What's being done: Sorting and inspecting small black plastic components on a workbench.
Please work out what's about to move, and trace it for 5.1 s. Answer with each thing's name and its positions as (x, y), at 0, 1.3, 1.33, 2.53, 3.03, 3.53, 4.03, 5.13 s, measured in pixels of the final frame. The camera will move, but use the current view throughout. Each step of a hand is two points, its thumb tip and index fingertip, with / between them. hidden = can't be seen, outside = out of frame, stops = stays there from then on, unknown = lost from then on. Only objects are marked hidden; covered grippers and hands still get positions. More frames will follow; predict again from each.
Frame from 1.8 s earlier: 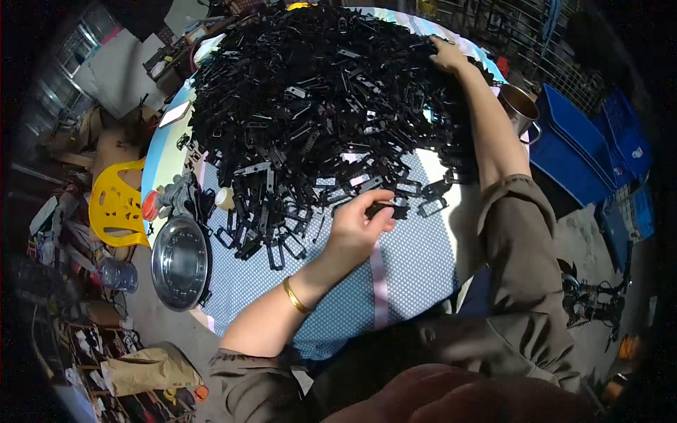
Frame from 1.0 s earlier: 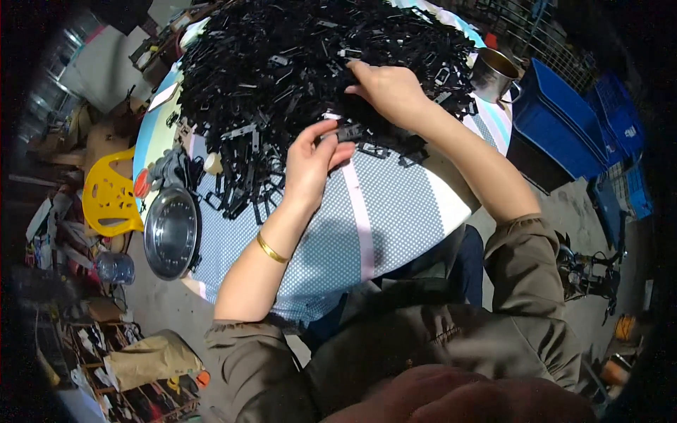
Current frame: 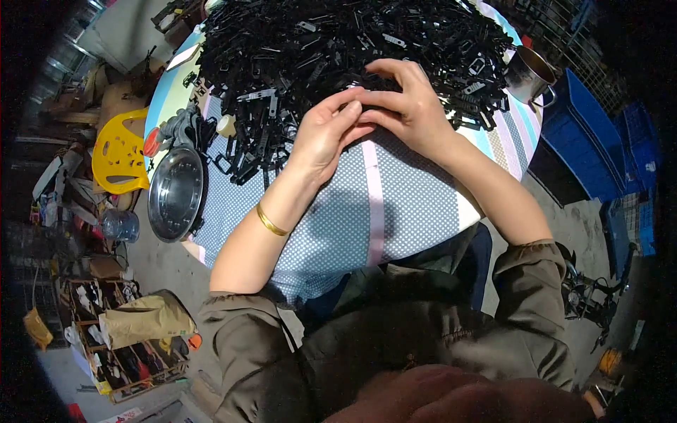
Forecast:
left hand: (354, 101)/(361, 91) (349, 103)/(355, 95) (349, 103)/(356, 95) (359, 109)/(361, 86) (358, 106)/(357, 78) (417, 157)/(425, 121) (354, 129)/(351, 114) (328, 106)/(329, 85)
right hand: (370, 112)/(364, 91) (452, 99)/(456, 90) (447, 95)/(454, 87) (376, 103)/(377, 92) (380, 106)/(370, 92) (444, 275)/(446, 261) (436, 46)/(450, 26) (437, 67)/(437, 60)

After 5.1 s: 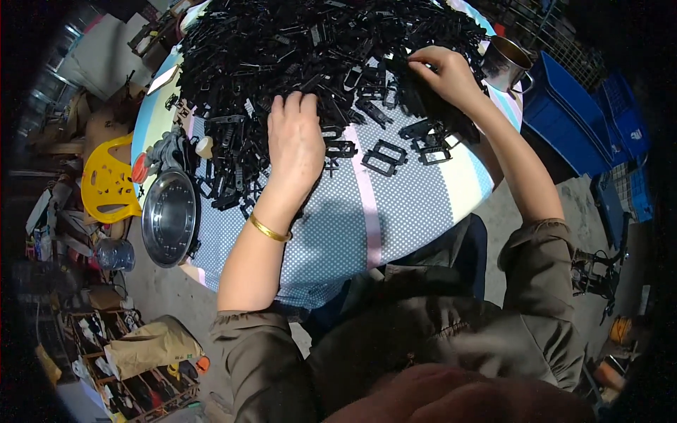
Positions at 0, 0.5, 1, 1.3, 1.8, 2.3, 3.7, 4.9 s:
black plastic clip: hidden hidden (356, 86) (352, 99) (355, 110) (340, 117) (349, 116) (376, 135)
left hand: (311, 117)/(310, 96) (323, 125)/(335, 114) (339, 106)/(331, 85) (340, 110)/(347, 103) (351, 119)/(349, 103) (340, 116)/(340, 102) (334, 110)/(339, 96) (373, 132)/(371, 105)
right hand: (414, 67)/(414, 60) (345, 64)/(344, 53) (356, 81)/(348, 47) (360, 99)/(358, 91) (469, 51)/(469, 50) (392, 94)/(390, 91) (401, 161)/(394, 146) (395, 146)/(385, 120)

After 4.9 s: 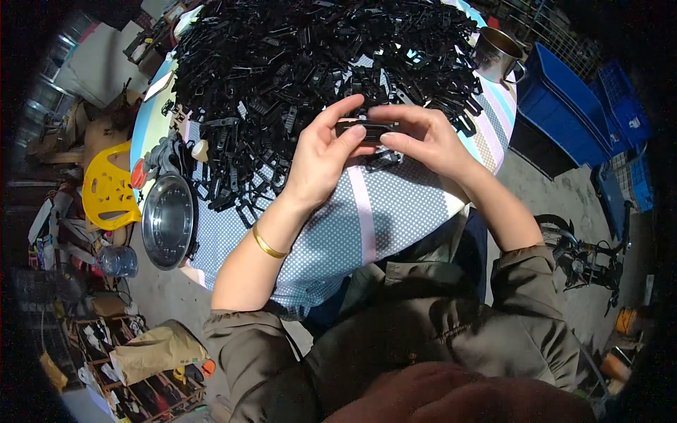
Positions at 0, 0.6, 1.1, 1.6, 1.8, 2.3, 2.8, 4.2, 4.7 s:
black plastic clip: hidden hidden hidden (368, 124) (357, 127) (367, 132) (368, 129) (374, 139) (433, 229)
left hand: (362, 127)/(360, 101) (423, 247)/(440, 231) (415, 202)/(428, 173) (350, 116)/(364, 115) (358, 129)/(354, 114) (357, 128)/(367, 118) (362, 126)/(369, 114) (371, 138)/(372, 116) (424, 222)/(441, 207)
right hand: (385, 140)/(374, 114) (452, 27)/(450, 22) (440, 22)/(435, 17) (391, 125)/(380, 102) (403, 123)/(395, 98) (385, 133)/(379, 119) (381, 136)/(377, 117) (397, 151)/(387, 132) (454, 84)/(452, 72)

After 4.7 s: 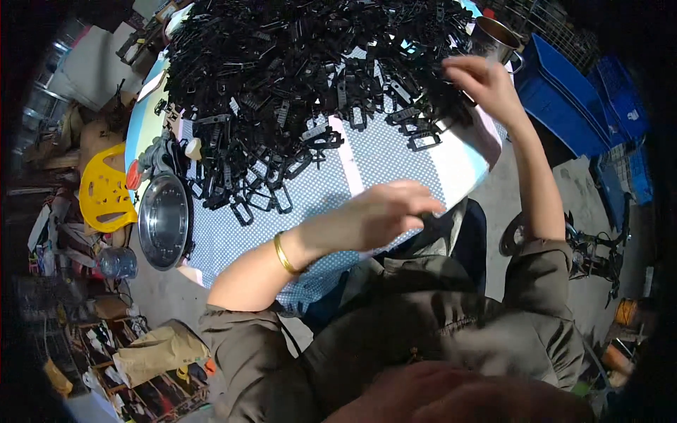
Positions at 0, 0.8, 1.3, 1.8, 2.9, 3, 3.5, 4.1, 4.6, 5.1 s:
black plastic clip: hidden hidden hidden (368, 98) (382, 161) (383, 161) (384, 164) (380, 141) (374, 147) (390, 151)
left hand: (422, 215)/(439, 200) (362, 74)/(370, 62) (322, 75)/(337, 69) (362, 99)/(366, 89) (383, 158)/(390, 154) (384, 160)/(392, 153) (383, 161)/(389, 149) (370, 143)/(378, 132) (366, 141)/(380, 132) (378, 147)/(383, 135)
right hand: (451, 74)/(448, 62) (433, 96)/(422, 84) (421, 163)/(410, 142) (457, 108)/(451, 89) (447, 90)/(446, 85) (445, 89)/(445, 83) (422, 83)/(426, 77) (409, 145)/(396, 116) (392, 157)/(383, 141) (466, 118)/(453, 96)

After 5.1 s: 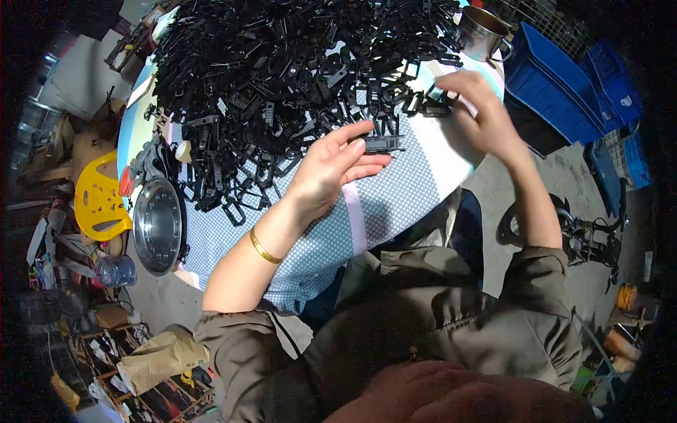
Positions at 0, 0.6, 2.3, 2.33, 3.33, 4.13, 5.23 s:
black plastic clip: (380, 144) (381, 145) (387, 153) (396, 159) hidden hidden hidden
black plastic clip: hidden hidden hidden hidden (367, 142) (365, 141) (379, 155)
left hand: (367, 140)/(372, 128) (364, 143)/(370, 133) (385, 160)/(389, 131) (393, 164)/(397, 134) (361, 136)/(363, 124) (353, 140)/(359, 135) (375, 161)/(381, 149)
right hand: (456, 107)/(442, 85) (467, 89)/(468, 77) (406, 127)/(392, 121) (410, 109)/(397, 111) (379, 150)/(370, 131) (406, 61)/(391, 35) (422, 2)/(418, 1)

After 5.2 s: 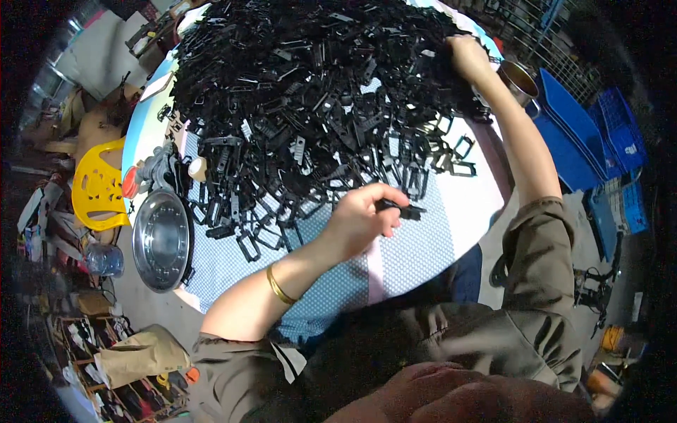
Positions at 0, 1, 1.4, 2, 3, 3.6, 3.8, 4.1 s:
black plastic clip: (402, 209) (398, 206) (392, 189) (381, 175) (387, 197) (396, 187) (397, 181) (397, 187)
black rectangular plastic frame: (462, 147) (462, 147) (462, 147) (462, 147) (462, 147) (472, 129) (441, 152) hidden
left hand: (398, 215)/(405, 204) (395, 209)/(401, 199) (383, 187)/(387, 175) (370, 177)/(376, 159) (389, 194)/(390, 173) (378, 183)/(384, 171) (373, 180)/(385, 169) (376, 183)/(389, 170)
right hand: (456, 48)/(451, 45) (448, 65)/(446, 53) (418, 62)/(419, 56) (396, 167)/(394, 159) (405, 212)/(402, 190) (476, 135)/(475, 115) (451, 162)/(443, 132) (423, 200)/(414, 177)

